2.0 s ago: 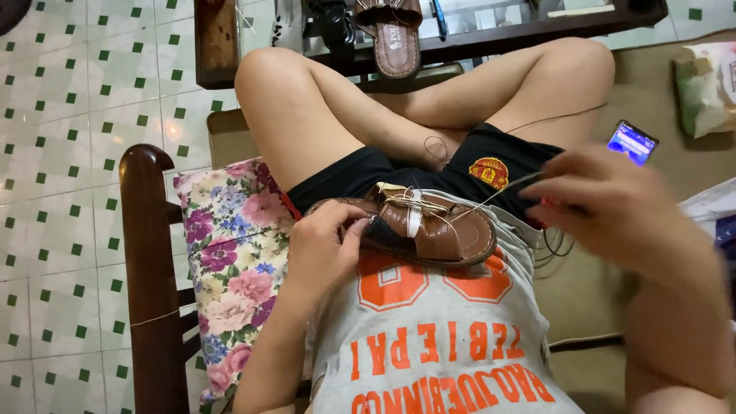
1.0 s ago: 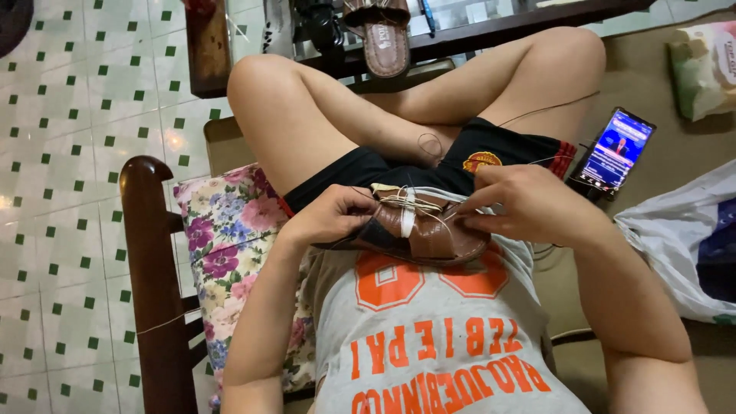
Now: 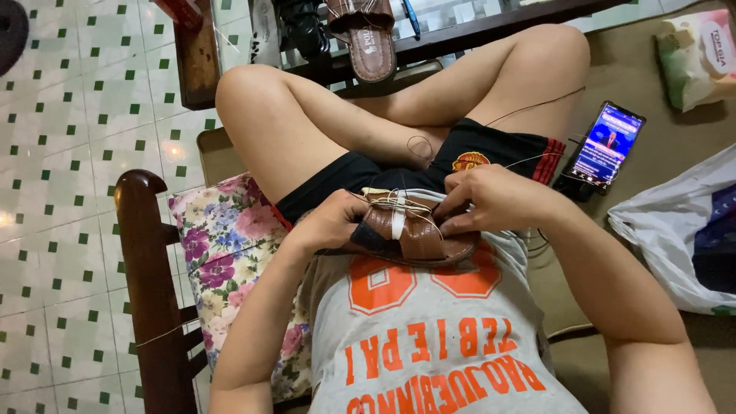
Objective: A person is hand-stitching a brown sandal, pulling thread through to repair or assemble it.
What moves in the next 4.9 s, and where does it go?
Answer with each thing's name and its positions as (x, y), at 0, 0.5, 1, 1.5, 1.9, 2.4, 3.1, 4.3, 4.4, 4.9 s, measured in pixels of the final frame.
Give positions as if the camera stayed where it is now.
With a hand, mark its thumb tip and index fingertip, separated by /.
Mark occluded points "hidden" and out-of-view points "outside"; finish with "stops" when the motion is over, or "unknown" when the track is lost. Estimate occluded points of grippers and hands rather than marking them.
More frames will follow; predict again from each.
brown leather sandal: (394, 230) (388, 233) (389, 235) (385, 238) (384, 236) (379, 234) (381, 233) (381, 235) (380, 236) (375, 235)
cream stitching thread: (405, 206) (398, 205) (398, 202) (396, 209) (398, 209) (388, 209) (378, 209) (289, 217) (284, 219) (387, 207)
left hand: (387, 229)/(375, 234) (393, 230)/(374, 239) (395, 214)/(391, 224) (398, 232)/(380, 241) (371, 229)/(363, 232) (346, 230)/(341, 233) (296, 200)/(301, 214) unknown
right hand: (446, 228)/(434, 221) (419, 231)/(423, 227) (423, 224)/(416, 218) (430, 230)/(431, 226) (433, 234)/(431, 227) (432, 232)/(426, 225) (435, 228)/(423, 223) (435, 231)/(426, 226) stops

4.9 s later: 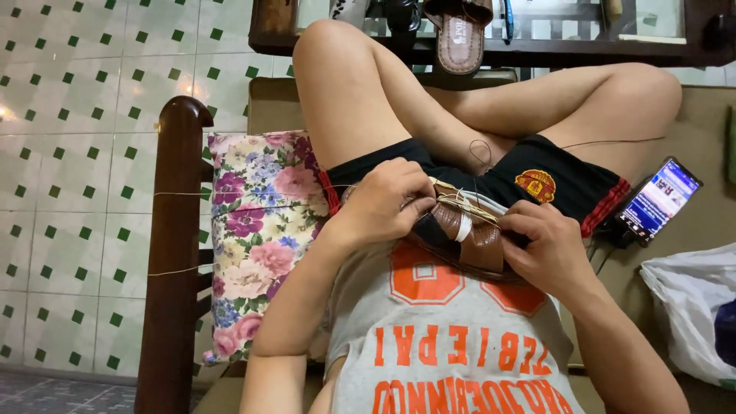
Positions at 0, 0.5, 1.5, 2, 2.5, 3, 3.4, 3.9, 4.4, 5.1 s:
brown leather sandal: (439, 227) (445, 239) (446, 227) (446, 226) (445, 224) (442, 225) (443, 222) (454, 216) (457, 202) (459, 201)
cream stitching thread: (460, 202) (489, 220) (468, 200) (463, 202) (455, 200) (432, 190) (335, 176) (347, 186) (338, 187) (478, 178)
left hand: (435, 201)/(431, 196) (493, 200)/(493, 209) (414, 190)/(417, 168) (411, 208)/(408, 214) (392, 180)/(392, 191) (349, 169)/(352, 170) (93, 124)/(110, 134) (90, 159)/(103, 166) (21, 223)/(32, 221) (434, 198)/(428, 195)
right hand: (495, 238)/(493, 231) (502, 231)/(495, 224) (526, 202)/(527, 204) (554, 192)/(558, 178) (512, 229)/(501, 214) (503, 232)/(500, 231) (506, 222)/(510, 231) (545, 196)/(534, 199) (540, 190)/(534, 196) (533, 184)/(539, 171)

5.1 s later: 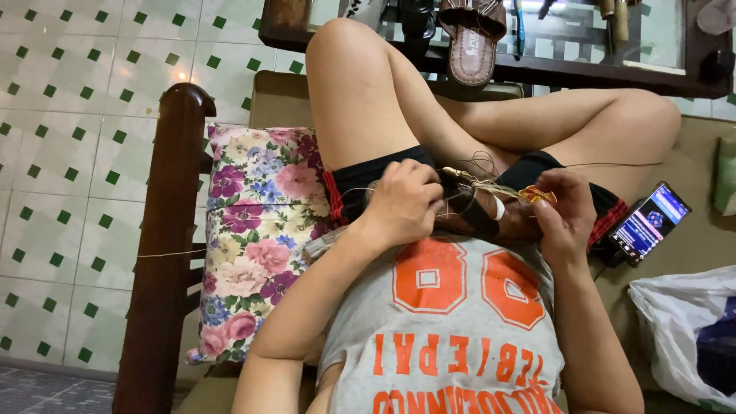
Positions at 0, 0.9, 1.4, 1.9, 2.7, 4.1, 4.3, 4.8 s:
cream stitching thread: (485, 187) (484, 186) (480, 193) (487, 196) (482, 195) (482, 240) (486, 240) (480, 235)
left hand: (440, 205)/(434, 201) (471, 193)/(469, 183) (464, 193)/(469, 197) (471, 194)/(465, 203) (471, 192)/(478, 187) (465, 258)/(468, 259) (467, 258)/(469, 258) (470, 242)/(463, 238)
right hand: (540, 197)/(546, 185) (475, 210)/(487, 176) (485, 206)/(487, 184) (496, 204)/(492, 188) (507, 197)/(500, 190) (502, 238)/(503, 239) (511, 235)/(509, 239) (497, 245)/(496, 246)

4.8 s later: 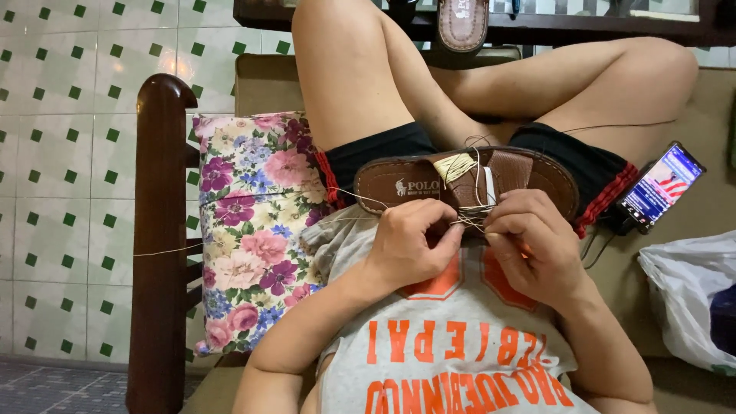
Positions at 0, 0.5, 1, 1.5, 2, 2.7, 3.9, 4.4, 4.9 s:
left hand: (462, 227)/(455, 222) (456, 232)/(454, 236) (460, 240)/(455, 245) (465, 249)/(459, 249) (456, 229)/(458, 229) (458, 229)/(459, 232) (458, 252)/(460, 231) (458, 232)/(456, 220) (467, 231)/(458, 231)
right hand: (490, 229)/(489, 229) (492, 224)/(496, 217) (487, 218)/(494, 223) (475, 221)/(477, 224) (486, 226)/(490, 227) (485, 219)/(485, 219) (473, 227)/(470, 229) (486, 217)/(478, 210) (482, 230)/(474, 224)

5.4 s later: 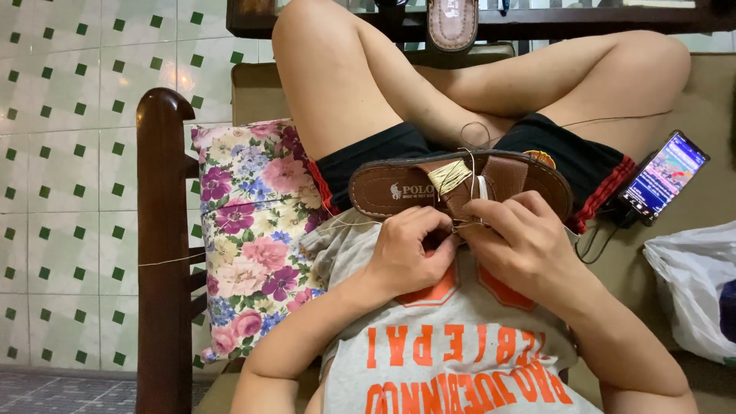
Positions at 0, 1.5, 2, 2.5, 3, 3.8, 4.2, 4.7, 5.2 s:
brown leather sandal: (460, 189) (464, 203) (446, 216) (453, 216) (453, 217) (456, 221) (456, 219) (455, 222) (450, 220)
cream stitching thread: (463, 225) (476, 229) (439, 263) (473, 264) (464, 264) (470, 263) (469, 262) (470, 269) (459, 270)
left hand: (457, 236)/(451, 235) (441, 244)/(430, 242) (403, 276)/(396, 271) (461, 282)/(469, 286) (449, 279)/(463, 268) (460, 282)/(462, 269) (448, 283)/(457, 269) (463, 293)/(458, 277) (448, 296)/(433, 296)
right hand: (472, 231)/(469, 235) (677, 291)/(700, 252) (499, 245)/(492, 232) (495, 256)/(494, 237) (493, 260)/(493, 240) (496, 258)/(492, 244) stops

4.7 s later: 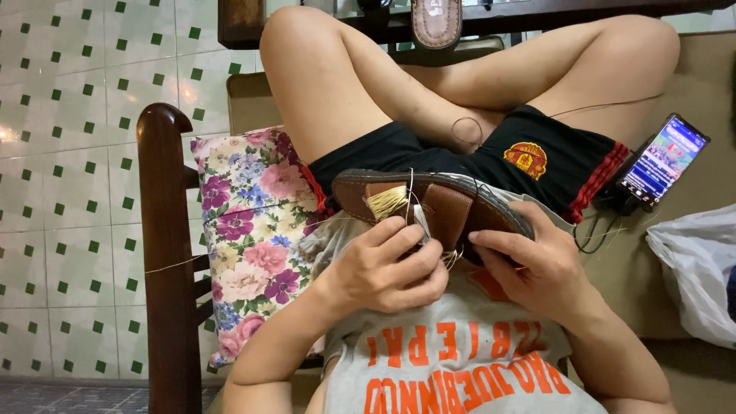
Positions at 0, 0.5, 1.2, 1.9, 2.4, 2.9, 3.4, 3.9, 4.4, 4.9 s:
cream stitching thread: (450, 258) (440, 259) (434, 253) (425, 244) (422, 245) (420, 250) (427, 248) (433, 253) (457, 257) (417, 246)
left hand: (442, 280)/(439, 266) (429, 284)/(417, 285) (440, 279)/(426, 263) (390, 240)/(390, 246) (374, 272)/(361, 271) (349, 302)/(350, 319) (424, 271)/(404, 257) (421, 279)/(415, 285) (455, 240)/(448, 245) (390, 245)/(392, 239)
right hand: (482, 244)/(471, 234) (482, 242)/(471, 236) (484, 237)/(476, 229) (489, 230)/(476, 219) (485, 232)/(478, 219) (486, 232)/(478, 219) (484, 234)/(477, 219) (486, 234)/(478, 222) (482, 236)/(468, 218) (483, 232)/(472, 217)

